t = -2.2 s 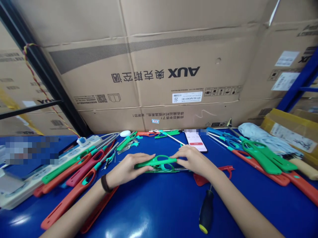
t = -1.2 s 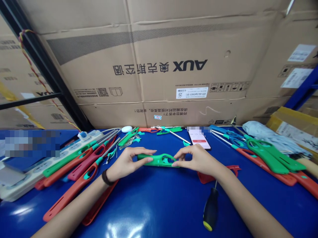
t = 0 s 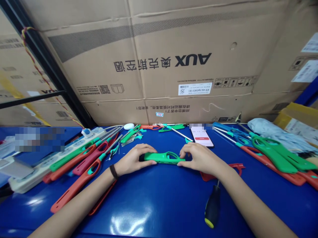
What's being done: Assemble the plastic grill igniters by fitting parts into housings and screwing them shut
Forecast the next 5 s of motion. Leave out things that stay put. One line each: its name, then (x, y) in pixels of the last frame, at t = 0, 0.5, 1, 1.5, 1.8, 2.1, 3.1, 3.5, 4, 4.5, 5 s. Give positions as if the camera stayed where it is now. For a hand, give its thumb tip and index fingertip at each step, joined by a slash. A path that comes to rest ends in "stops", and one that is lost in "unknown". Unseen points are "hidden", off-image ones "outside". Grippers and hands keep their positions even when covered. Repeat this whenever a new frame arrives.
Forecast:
right hand: (179, 164)/(182, 161) (179, 166)/(181, 162) (179, 164)/(181, 162) (182, 161)/(180, 160) (185, 161)/(182, 160) (184, 161)/(181, 160) (183, 158)/(181, 158) (183, 159)/(182, 159) (182, 161)/(176, 152) (175, 159)/(168, 156) (174, 159)/(171, 162)

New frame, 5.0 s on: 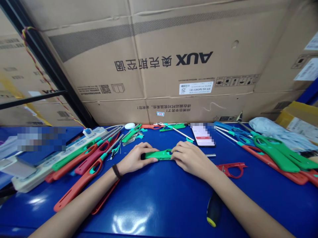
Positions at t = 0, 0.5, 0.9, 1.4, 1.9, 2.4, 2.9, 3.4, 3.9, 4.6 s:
right hand: (176, 158)/(172, 161) (176, 162)/(172, 162) (180, 154)/(177, 150) (180, 157)/(175, 155) (180, 157)/(175, 156) (182, 158)/(176, 158) (181, 158)/(177, 158) (179, 160)/(176, 160) (179, 160)/(178, 162) (175, 165)/(176, 161)

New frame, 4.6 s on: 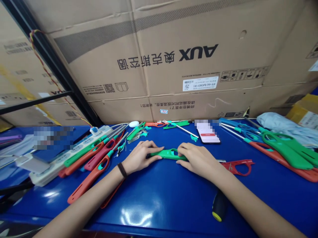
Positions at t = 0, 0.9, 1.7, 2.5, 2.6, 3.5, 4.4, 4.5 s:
left hand: (161, 157)/(165, 148) (164, 162)/(159, 159) (165, 161)/(161, 156) (165, 163)/(160, 159) (166, 164)/(160, 160) (163, 161)/(159, 158) stops
right hand: (180, 161)/(181, 158) (178, 157)/(173, 152) (180, 155)/(176, 150) (179, 157)/(176, 156) (179, 158)/(177, 158) (178, 157)/(173, 150) (174, 162)/(170, 154) (174, 160)/(170, 153)

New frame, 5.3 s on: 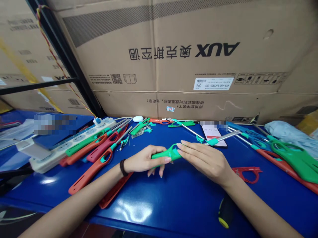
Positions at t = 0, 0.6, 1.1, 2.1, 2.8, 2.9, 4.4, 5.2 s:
green housing cover half: (169, 153) (172, 145) (170, 156) (171, 158) (187, 141) (187, 143) (186, 148) (188, 151)
green igniter body with metal tube: (177, 155) (183, 144) (178, 157) (178, 158) (201, 134) (200, 136) (197, 145) (200, 149)
left hand: (173, 158)/(170, 165) (167, 153)/(170, 145) (172, 163)/(176, 156) (173, 165)/(177, 160) (193, 150)/(192, 150) (194, 151)/(193, 150) (185, 159)/(179, 159) (182, 161)/(180, 158)
right hand: (189, 156)/(179, 152) (184, 149)/(186, 147) (183, 157)/(179, 153) (179, 161)/(174, 157) (210, 132)/(197, 125) (210, 131)/(198, 124) (188, 155)/(186, 146) (189, 156)/(188, 149)

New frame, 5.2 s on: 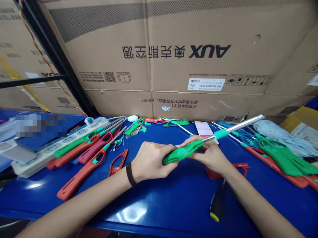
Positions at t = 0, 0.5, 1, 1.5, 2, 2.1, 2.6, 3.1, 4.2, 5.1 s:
green housing cover half: (182, 150) (181, 149) (177, 148) (174, 152) (172, 154) (175, 151) (174, 155) stops
green igniter body with metal tube: (194, 147) (192, 147) (187, 144) (184, 145) (183, 145) (186, 142) (184, 146) (184, 147) (187, 148) (188, 148)
left hand: (176, 160)/(174, 157) (175, 159)/(172, 159) (182, 157)/(175, 163) (181, 159)/(175, 166) (180, 146)/(180, 159) (180, 144)/(181, 157) (182, 151)/(183, 161) (182, 153)/(183, 164) (178, 159)/(185, 166) (178, 154)/(187, 168)
right hand: (183, 154)/(182, 148) (182, 156)/(180, 145) (184, 148)/(177, 140) (182, 150)/(177, 145) (183, 144)/(177, 141) (184, 142)/(178, 138) (182, 145)/(179, 146) (183, 148)/(180, 149) (188, 148)/(188, 143) (189, 149)/(192, 145)

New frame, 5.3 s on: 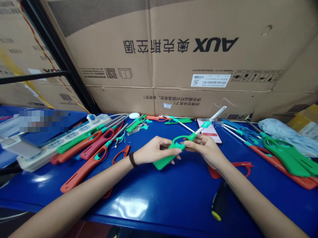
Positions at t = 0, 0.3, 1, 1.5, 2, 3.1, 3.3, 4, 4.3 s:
green housing cover half: (173, 150) (174, 146) (174, 141) (173, 148) (172, 145) (182, 148) (188, 141) (179, 137) (179, 137)
green igniter body with metal tube: (183, 143) (183, 140) (183, 141) (183, 150) (180, 150) (181, 162) (179, 162) (173, 162) (173, 161)
left hand: (184, 153)/(183, 155) (184, 151)/(175, 153) (176, 148)/(170, 138) (174, 155)/(167, 154) (171, 146)/(175, 141) (170, 172)/(167, 158) (165, 168)/(164, 158) (163, 166)/(164, 161) (163, 166)/(164, 161)
right hand: (185, 143)/(185, 139) (185, 140)/(180, 135) (189, 133)/(189, 135) (192, 133)/(195, 123) (183, 148)/(179, 147) (193, 149)/(192, 150) (196, 142)/(196, 143) (179, 162)/(177, 165) (181, 161)/(178, 163)

